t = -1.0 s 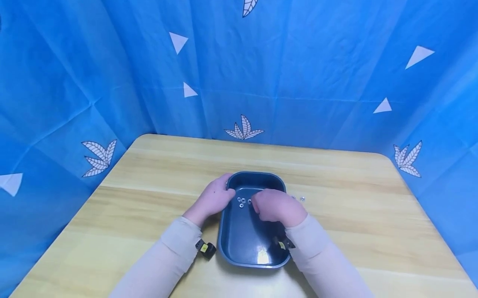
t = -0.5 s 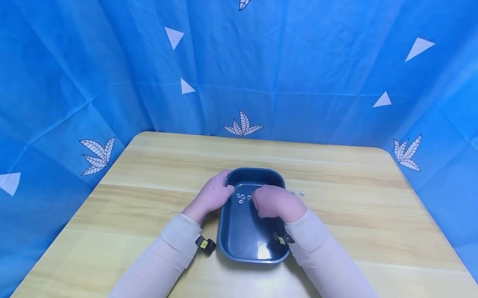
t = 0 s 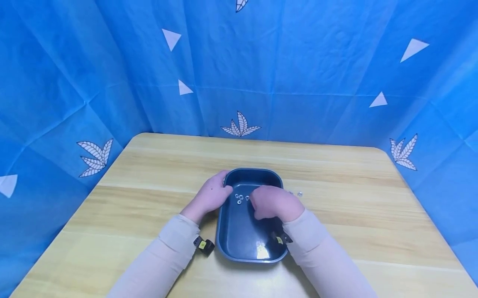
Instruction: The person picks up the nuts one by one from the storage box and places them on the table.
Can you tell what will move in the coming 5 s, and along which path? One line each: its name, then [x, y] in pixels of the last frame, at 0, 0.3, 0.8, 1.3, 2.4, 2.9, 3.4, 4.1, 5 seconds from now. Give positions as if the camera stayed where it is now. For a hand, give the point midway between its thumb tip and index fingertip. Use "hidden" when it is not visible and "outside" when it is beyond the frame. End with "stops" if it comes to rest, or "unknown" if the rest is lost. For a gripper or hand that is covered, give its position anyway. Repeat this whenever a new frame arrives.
right hand: [257, 213] [255, 212] [256, 205] [269, 197] [296, 184] [301, 184] [306, 184] [312, 189] [310, 193]

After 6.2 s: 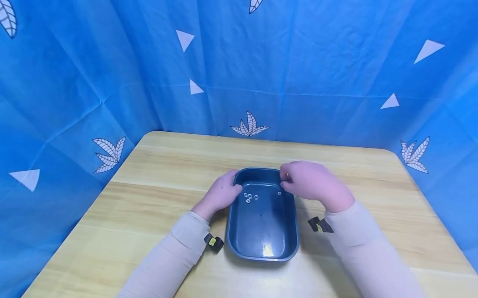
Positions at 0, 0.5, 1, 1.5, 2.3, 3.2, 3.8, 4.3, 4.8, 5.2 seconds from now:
right hand: [282, 184] [265, 183] [248, 186] [247, 192] [248, 196] [247, 193] [246, 194] [246, 194] [247, 192] [248, 190]

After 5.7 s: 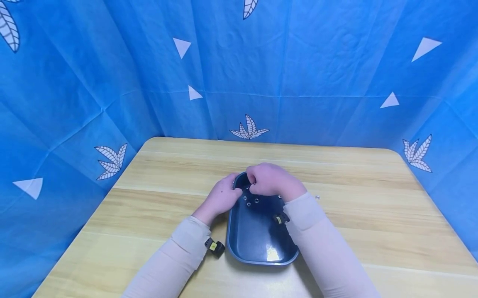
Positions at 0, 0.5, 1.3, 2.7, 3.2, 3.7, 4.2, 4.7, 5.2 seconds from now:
small silver hex nut: [252, 185] hidden hidden hidden hidden hidden [324, 197] stops
right hand: [251, 186] [254, 181] [262, 178] [294, 176] [312, 179] [322, 191] [326, 198] [324, 200] [321, 194]

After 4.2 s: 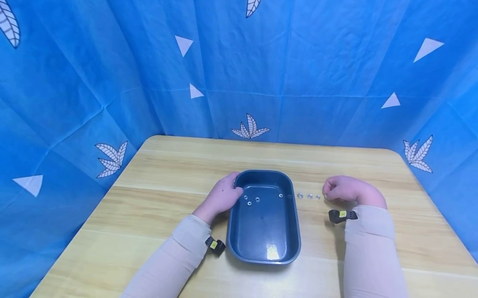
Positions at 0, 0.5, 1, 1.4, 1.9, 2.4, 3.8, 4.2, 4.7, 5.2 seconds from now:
right hand: [327, 198] [325, 199] [322, 193] [317, 187] [313, 184] [306, 184] [263, 187] [254, 193] [248, 199] [246, 202]

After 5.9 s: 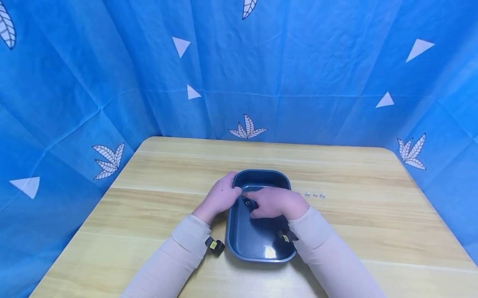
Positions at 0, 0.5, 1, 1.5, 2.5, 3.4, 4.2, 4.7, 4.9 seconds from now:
small silver hex nut: [243, 196] [247, 209] [254, 220] [257, 223] hidden hidden hidden hidden hidden
right hand: [244, 205] [247, 213] [255, 220] [256, 222] [259, 217] [263, 201] [275, 196] [286, 188] [286, 187]

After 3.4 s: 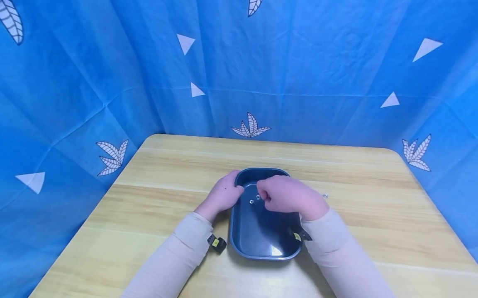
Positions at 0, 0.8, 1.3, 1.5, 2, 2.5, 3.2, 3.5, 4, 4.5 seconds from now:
right hand: [266, 200] [279, 195] [289, 187] [289, 186] [293, 185] [300, 184] [298, 185] [299, 185] [298, 182] [298, 176]

